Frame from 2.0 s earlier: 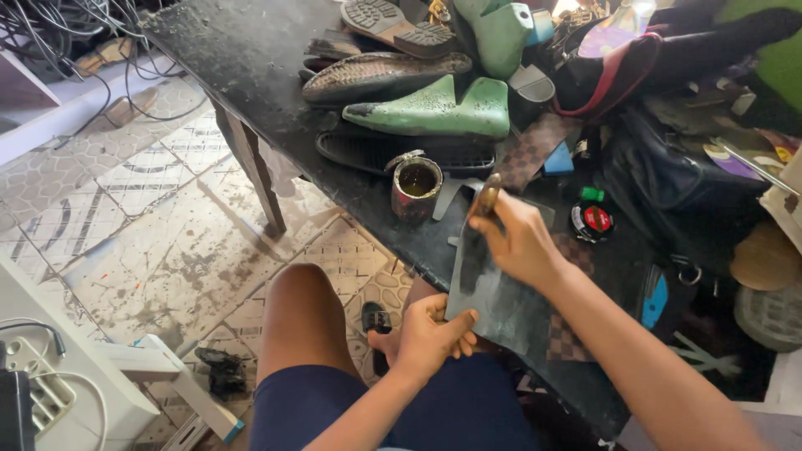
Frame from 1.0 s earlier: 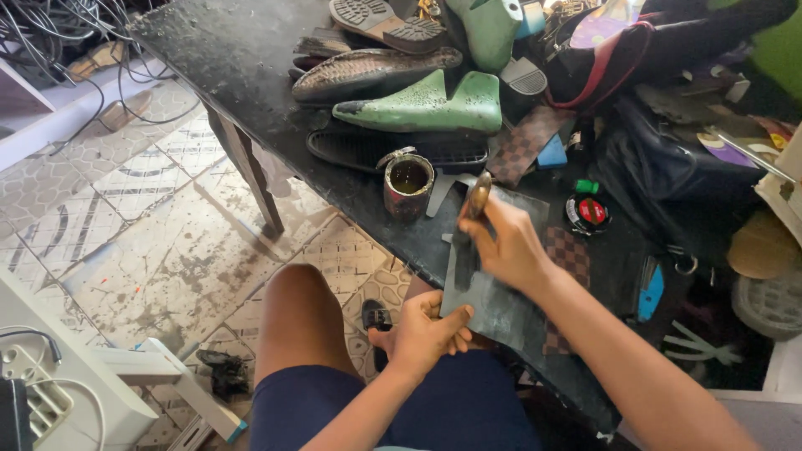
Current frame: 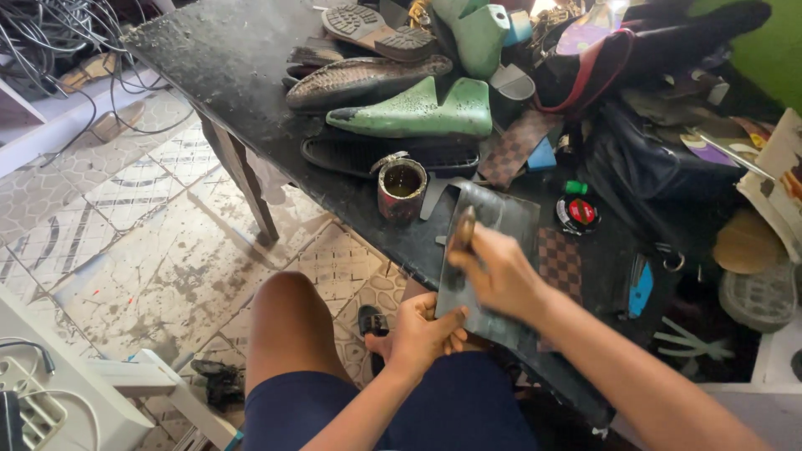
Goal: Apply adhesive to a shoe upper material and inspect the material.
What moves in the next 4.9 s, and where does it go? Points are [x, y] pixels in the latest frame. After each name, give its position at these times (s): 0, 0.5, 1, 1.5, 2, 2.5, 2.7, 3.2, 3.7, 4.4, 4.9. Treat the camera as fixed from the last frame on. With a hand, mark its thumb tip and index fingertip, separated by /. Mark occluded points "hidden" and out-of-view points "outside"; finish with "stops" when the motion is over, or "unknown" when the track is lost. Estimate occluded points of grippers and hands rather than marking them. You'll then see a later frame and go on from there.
grey rectangular shoe upper sheet: [486, 266] [486, 271] [485, 262] [487, 268] [488, 269] [488, 268] [484, 268] [479, 284] stops
wooden-handled glue brush: [460, 243] [460, 215] [452, 240] [471, 256] [490, 226] [483, 239] [507, 266] [498, 212] [475, 196] [455, 219] [475, 181]
left hand: [465, 310]/[461, 317] [464, 312]/[462, 317] [463, 309]/[457, 317] [464, 312]/[459, 317] [464, 314]/[460, 318] [463, 313]/[460, 317] [461, 320]/[458, 324] [449, 334]/[450, 338] [441, 334]/[446, 333] [429, 329]/[441, 337] [420, 336]/[444, 332]
right hand: [454, 255]/[457, 246] [455, 234]/[459, 226] [447, 257]/[449, 247] [468, 268]/[469, 261] [479, 247]/[481, 239] [474, 261]/[479, 254] [493, 281]/[495, 269] [483, 224]/[490, 210] [461, 218]/[466, 208] [453, 228]/[458, 215] [466, 200]/[473, 186]

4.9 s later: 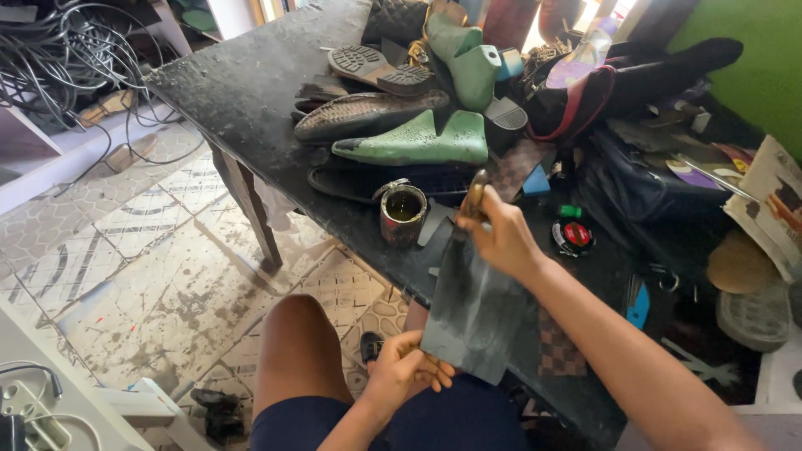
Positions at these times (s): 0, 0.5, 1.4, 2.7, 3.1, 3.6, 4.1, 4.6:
grey rectangular shoe upper sheet: [476, 304] [476, 306] [472, 304] [494, 300] [551, 266] [495, 284] [497, 279] [621, 197]
wooden-handled glue brush: [470, 205] [461, 220] [483, 203] [663, 235] [709, 251] [718, 251] [699, 248] [732, 267]
left hand: [421, 356]/[444, 353] [429, 346]/[437, 360] [426, 349]/[439, 359] [451, 337]/[472, 317] [483, 250]/[516, 235] [429, 273]/[437, 276] [438, 256]/[434, 253] [564, 173]/[561, 160]
right hand: [461, 223]/[468, 210] [454, 240]/[459, 228] [470, 220]/[478, 209] [646, 222]/[661, 226] [704, 239]/[711, 243] [699, 239]/[716, 244] [680, 237]/[698, 239] [724, 251]/[744, 256]

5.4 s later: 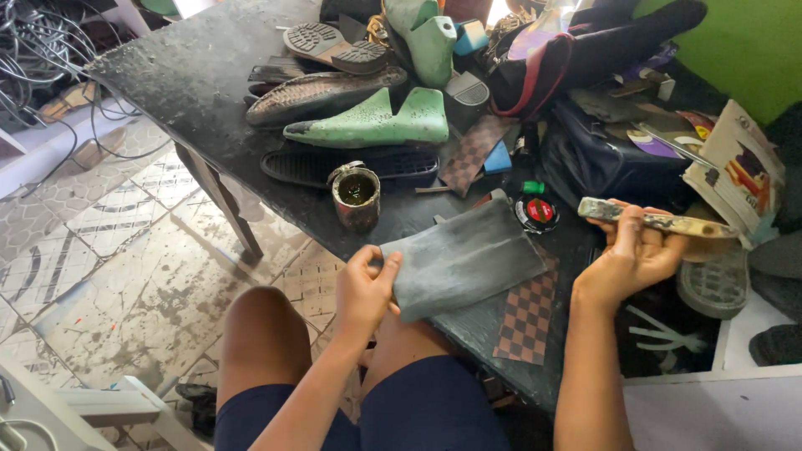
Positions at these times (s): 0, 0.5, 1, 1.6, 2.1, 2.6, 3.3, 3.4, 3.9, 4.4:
grey rectangular shoe upper sheet: [461, 261] [447, 256] [434, 253] stops
wooden-handled glue brush: [655, 219] [618, 204] [369, 141] [374, 136] [379, 169] [410, 182] [458, 202] [449, 216] [398, 235] [405, 235]
left hand: [401, 253]/[399, 265] [383, 251]/[370, 234] [372, 221]/[333, 190] [375, 220]/[342, 195] [374, 224]/[343, 194] [371, 223]/[340, 197] [372, 304]/[367, 289] [389, 313]/[385, 297] [385, 282]/[370, 248] [372, 276]/[376, 248]
right hand: [639, 209]/[660, 210] [590, 194]/[612, 193] [359, 151]/[373, 142] [358, 144]/[374, 144] [372, 151]/[387, 160] outside [467, 194]/[455, 197] [449, 209]/[442, 212] [388, 243]/[400, 241] [393, 244]/[404, 238]

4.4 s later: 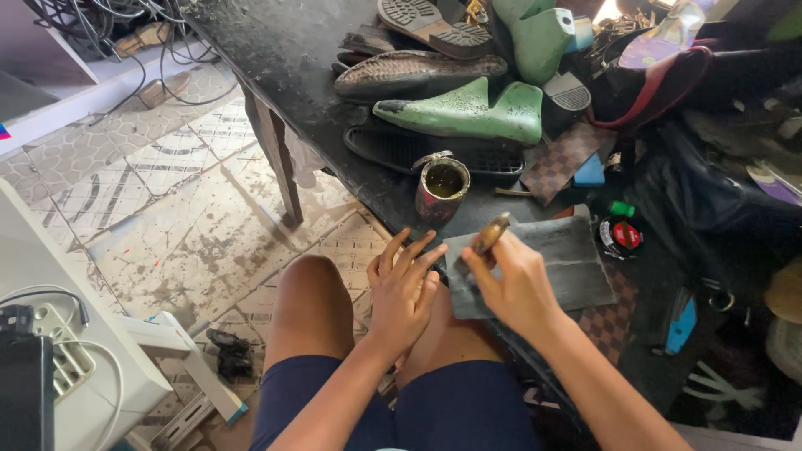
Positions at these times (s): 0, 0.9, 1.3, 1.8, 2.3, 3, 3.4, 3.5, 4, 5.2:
wooden-handled glue brush: [482, 242] [462, 241] [462, 238] [464, 219] [469, 210] [467, 208] [483, 217] [494, 212] [493, 222] [517, 231]
left hand: [434, 277]/[443, 248] [432, 274]/[437, 243] [424, 273]/[438, 244] [413, 282]/[434, 243] [411, 283]/[436, 243] [411, 279]/[435, 243] [419, 277]/[439, 244] [422, 276]/[442, 246] [416, 275]/[441, 248] [413, 280]/[439, 248]
right hand: [468, 248]/[480, 244] [457, 253]/[457, 239] [458, 251]/[457, 237] [456, 243]/[459, 230] [454, 229]/[461, 214] [451, 224]/[463, 217] [469, 223]/[481, 218] [474, 222]/[488, 219] [481, 226]/[494, 224] [488, 246]/[498, 242]

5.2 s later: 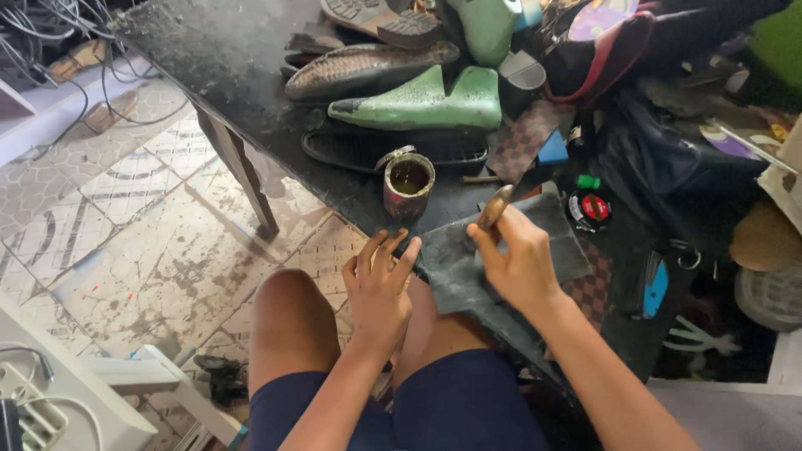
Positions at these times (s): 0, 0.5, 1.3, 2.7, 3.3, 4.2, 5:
wooden-handled glue brush: [489, 217] [472, 223] [559, 197] [415, 148] [433, 149] hidden [504, 231]
right hand: [461, 235]/[472, 229] [463, 230]/[475, 228] [528, 212]/[542, 213] [401, 156]/[418, 153] [417, 156]/[448, 149] outside [492, 228]/[502, 229]

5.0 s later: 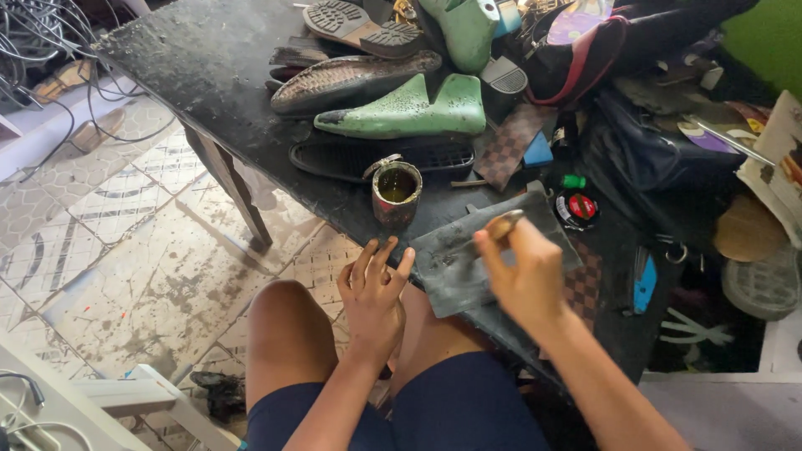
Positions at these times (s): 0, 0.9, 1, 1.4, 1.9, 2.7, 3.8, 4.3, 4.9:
wooden-handled glue brush: [495, 233] [482, 230] [467, 242] [552, 201] [571, 188] [514, 192] [528, 200] [537, 201] [568, 200]
right hand: [483, 231]/[493, 231] [474, 231]/[483, 231] [464, 241]/[473, 240] [532, 204]/[544, 207] [543, 189]/[559, 195] [487, 205]/[500, 209] [505, 205]/[517, 210] [512, 207]/[521, 210] [549, 200]/[560, 200]

